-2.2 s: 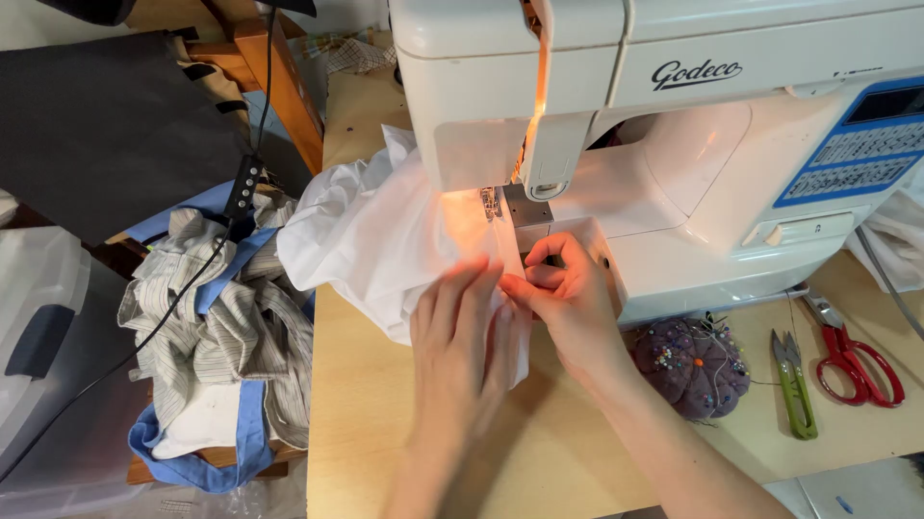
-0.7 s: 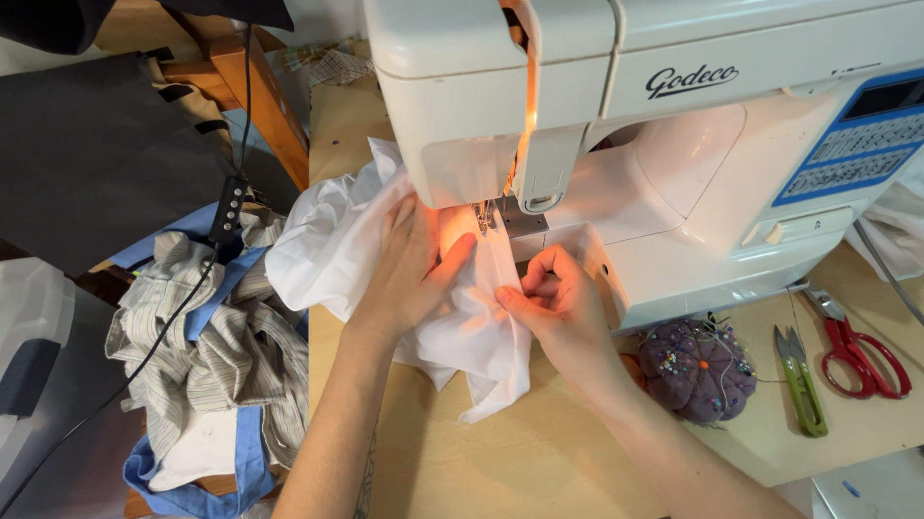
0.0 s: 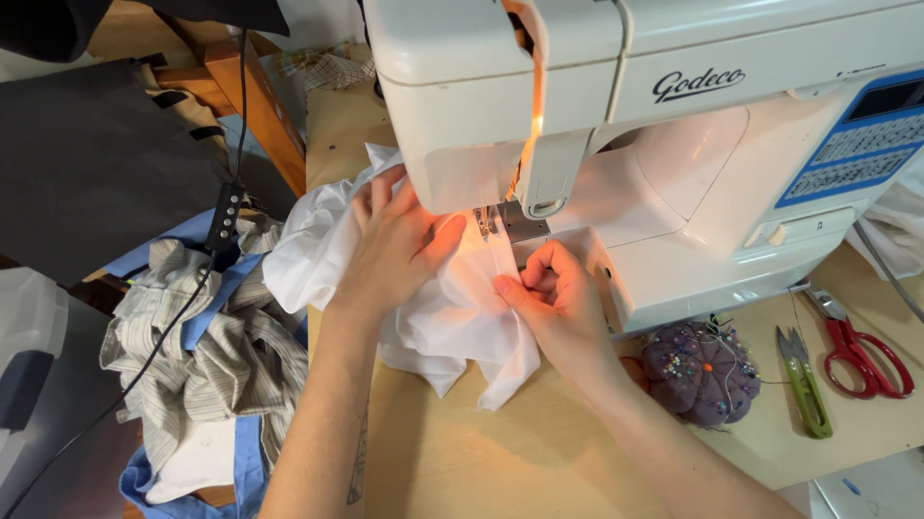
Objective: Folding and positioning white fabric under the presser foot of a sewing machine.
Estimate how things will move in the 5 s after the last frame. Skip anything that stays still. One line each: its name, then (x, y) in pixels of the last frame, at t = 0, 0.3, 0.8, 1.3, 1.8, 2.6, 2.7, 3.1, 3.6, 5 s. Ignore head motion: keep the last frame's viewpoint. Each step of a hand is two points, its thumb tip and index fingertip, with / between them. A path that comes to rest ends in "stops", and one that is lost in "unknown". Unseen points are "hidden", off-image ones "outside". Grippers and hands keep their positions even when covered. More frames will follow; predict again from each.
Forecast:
white fabric: (411, 296) (414, 294) (427, 283) (377, 260) (377, 253) (379, 271) (381, 270) (380, 269) (381, 269) (372, 265)
left hand: (462, 231)/(461, 213) (460, 216)/(460, 196) (429, 230)/(424, 200) (446, 332)/(447, 281) (388, 329)/(404, 285) (509, 329)/(501, 320) (508, 330)/(499, 323) (519, 337)/(500, 340) (517, 336)/(516, 339) (451, 317)/(444, 265)
right hand: (501, 284)/(528, 285) (500, 278)/(529, 281) (503, 277)/(524, 283) (513, 286)/(521, 285) (509, 295)/(502, 292) (510, 293)/(511, 284) (503, 299)/(516, 284) (511, 288)/(521, 270) (519, 286)/(524, 271) (507, 312)/(528, 305)

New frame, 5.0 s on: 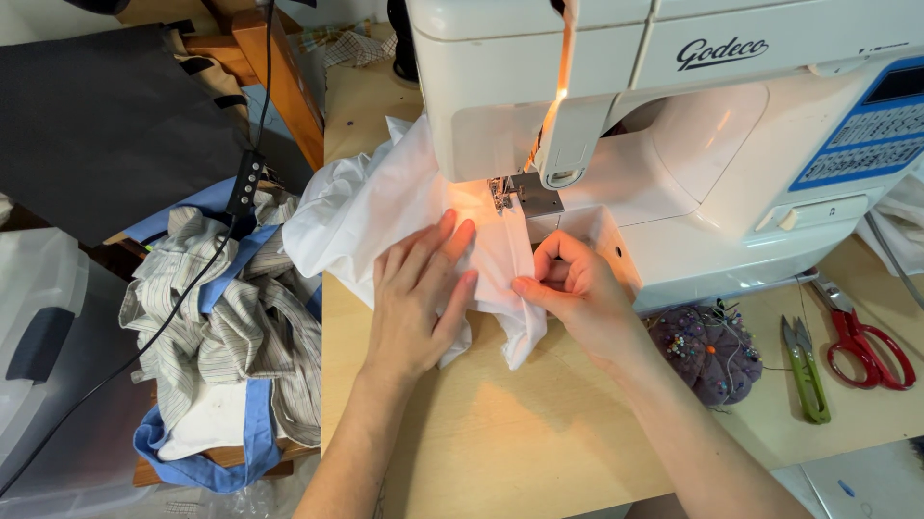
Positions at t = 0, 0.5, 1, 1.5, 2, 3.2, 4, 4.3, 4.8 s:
white fabric: (393, 228) (395, 227) (399, 234) (397, 233) (403, 233) (414, 252) (398, 242) (394, 243) (386, 233)
left hand: (467, 280)/(463, 229) (432, 289)/(460, 232) (496, 288)/(493, 258) (524, 255)/(518, 249) (522, 263)/(516, 267) (549, 344)/(506, 347) (515, 285)/(501, 259) (492, 225)/(483, 178) (479, 222)/(491, 182)
right hand: (520, 282)/(541, 276) (519, 283)/(539, 279) (520, 282)/(539, 277) (526, 274)/(539, 260) (530, 280)/(536, 255) (525, 287)/(535, 262) (525, 293)/(543, 272) (524, 294)/(545, 279) (525, 293)/(516, 278)

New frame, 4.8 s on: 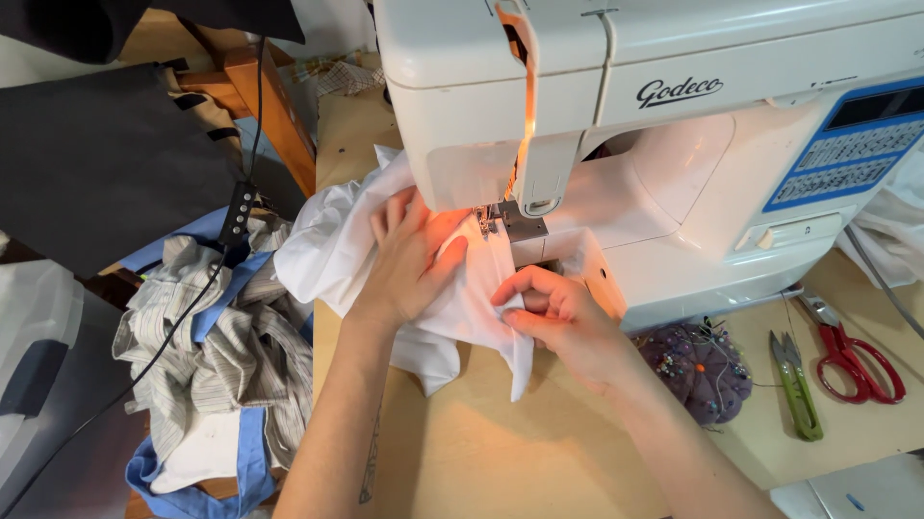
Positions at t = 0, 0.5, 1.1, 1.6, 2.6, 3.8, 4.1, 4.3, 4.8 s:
white fabric: (372, 265) (369, 260) (406, 286) (404, 281) (368, 258) (355, 252) stops
left hand: (463, 252)/(474, 213) (461, 249)/(469, 213) (452, 227)/(452, 214) (448, 209)/(450, 183) (459, 242)/(463, 209) (458, 224)/(431, 215) (449, 242)/(442, 224) (460, 253)/(436, 219) (445, 239)/(429, 206)
right hand: (511, 320)/(501, 306) (512, 316)/(504, 304) (510, 304)/(509, 299) (506, 295)/(506, 292) (508, 304)/(506, 303) (506, 294)/(497, 290) (506, 291)/(491, 285) (505, 283)/(488, 283) (496, 263)/(480, 262)

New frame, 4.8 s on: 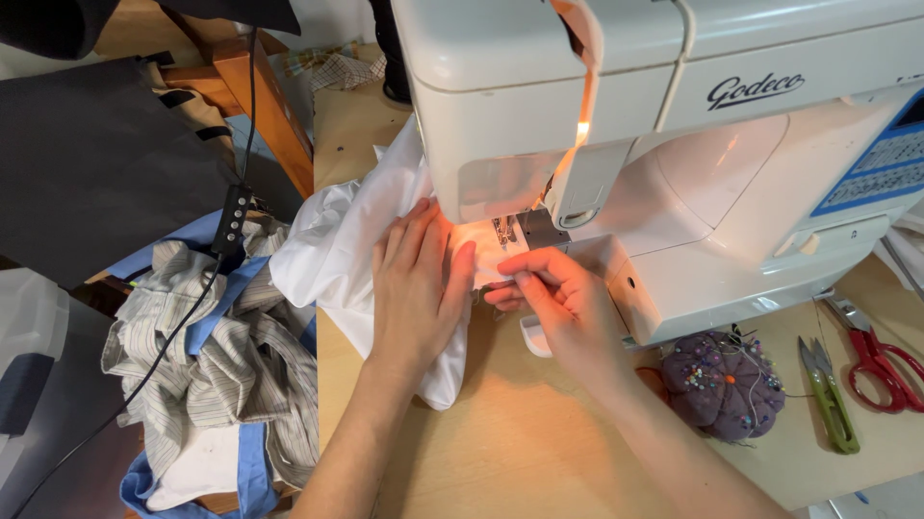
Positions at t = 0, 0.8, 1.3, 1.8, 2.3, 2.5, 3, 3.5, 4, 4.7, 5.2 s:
white fabric: (364, 259) (372, 263) (378, 259) (379, 262) (379, 262) (373, 263) (365, 265) (364, 277) (364, 260) (374, 272) (378, 275)
left hand: (467, 250)/(450, 214) (487, 243)/(469, 246) (495, 256)/(487, 204) (491, 249)/(492, 205) (485, 252)/(491, 198) (479, 247)/(474, 192) (502, 274)/(472, 216) (468, 252)/(468, 219) (496, 264)/(448, 271) (480, 310)/(462, 328) (466, 278)/(466, 311)
right hand: (522, 275)/(503, 273) (723, 261)/(771, 240) (722, 271)/(827, 255) (734, 274)/(806, 262) (719, 271)/(766, 258) (627, 227)/(638, 213) (590, 113)/(579, 105) (592, 149)/(587, 130) (579, 168)/(560, 189) (544, 223)/(545, 222) (519, 280)/(501, 262)

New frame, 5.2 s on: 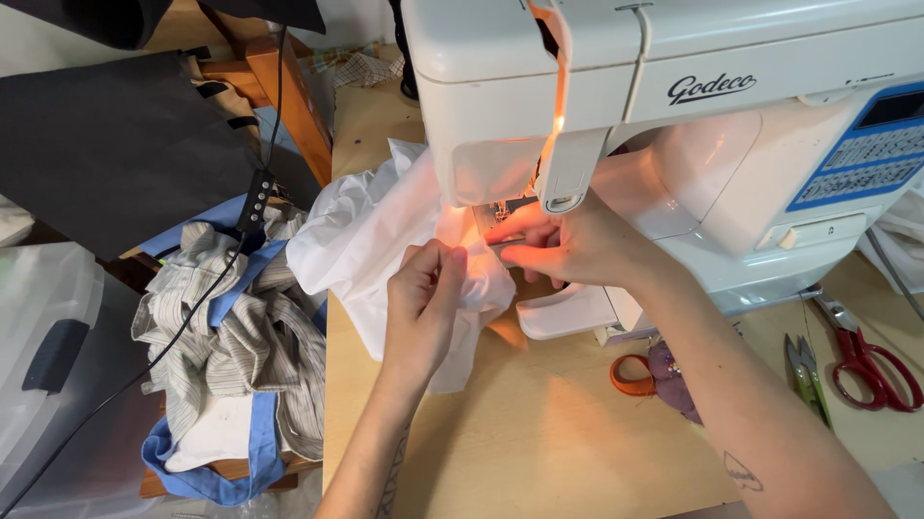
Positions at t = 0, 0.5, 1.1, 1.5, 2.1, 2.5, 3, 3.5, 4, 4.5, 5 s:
white fabric: (384, 252) (386, 248) (369, 275) (375, 270) (385, 255) (384, 254) (390, 246) (396, 275) stops
left hand: (461, 253)/(460, 284) (475, 269)/(464, 297) (473, 290)/(471, 268) (472, 278)/(475, 257) (503, 256)/(485, 242) (502, 274)/(500, 269) (494, 311)/(489, 296) (495, 360)/(494, 355) (507, 382)/(488, 373) (557, 383)/(566, 368) (640, 392)/(619, 350)
right hand: (510, 258)/(494, 241) (517, 252)/(526, 244) (922, 65)/outside outside outside outside outside (615, 318)/(643, 337) (658, 322)/(678, 325) (705, 332)/(697, 322) (767, 349)/(739, 338)

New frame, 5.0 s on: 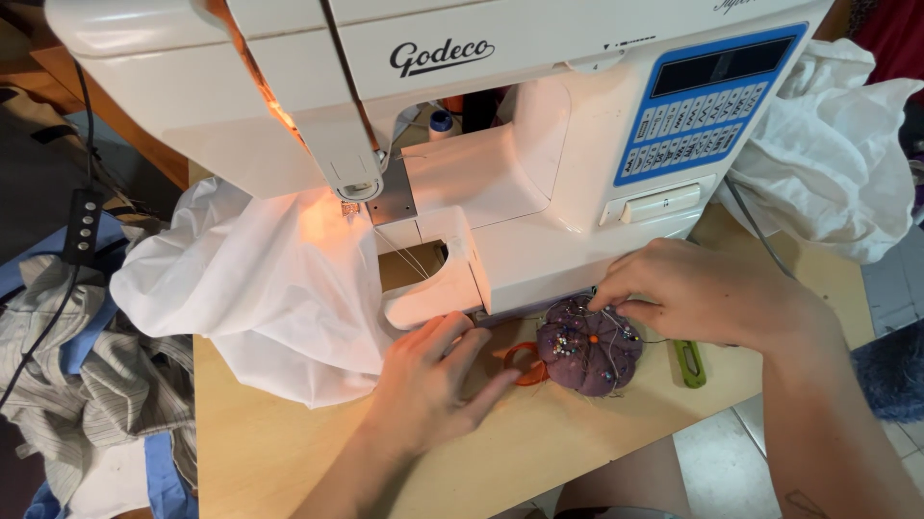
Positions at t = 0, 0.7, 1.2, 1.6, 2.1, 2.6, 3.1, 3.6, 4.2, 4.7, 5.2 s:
white fabric: (263, 288) (263, 288) (263, 288) (263, 288) (263, 288) (339, 254) (296, 265) (255, 279) (237, 274) stops
green thread snips: (687, 355) (687, 355) (687, 355) (643, 344) (569, 357) (488, 371) (472, 298) (374, 282) (356, 281) (345, 280) (364, 308)
left hand: (506, 377)/(482, 338) (467, 356)/(482, 335) (473, 341)/(486, 320) (469, 341)/(482, 321) (439, 302)/(450, 268) (401, 293)/(410, 236) (433, 310)/(422, 268) (408, 325)/(399, 290) (273, 307)/(288, 275) (294, 328)/(293, 264) (321, 328)/(315, 264)
right hand: (618, 316)/(597, 308) (675, 322)/(631, 310) (676, 360)/(626, 346) (635, 361)/(619, 298) (649, 363)/(595, 318) (550, 411)/(504, 365) (510, 294)/(464, 282) (421, 260)/(419, 260) (248, 307)/(232, 291) (400, 292)/(372, 247) (360, 309)/(386, 317)

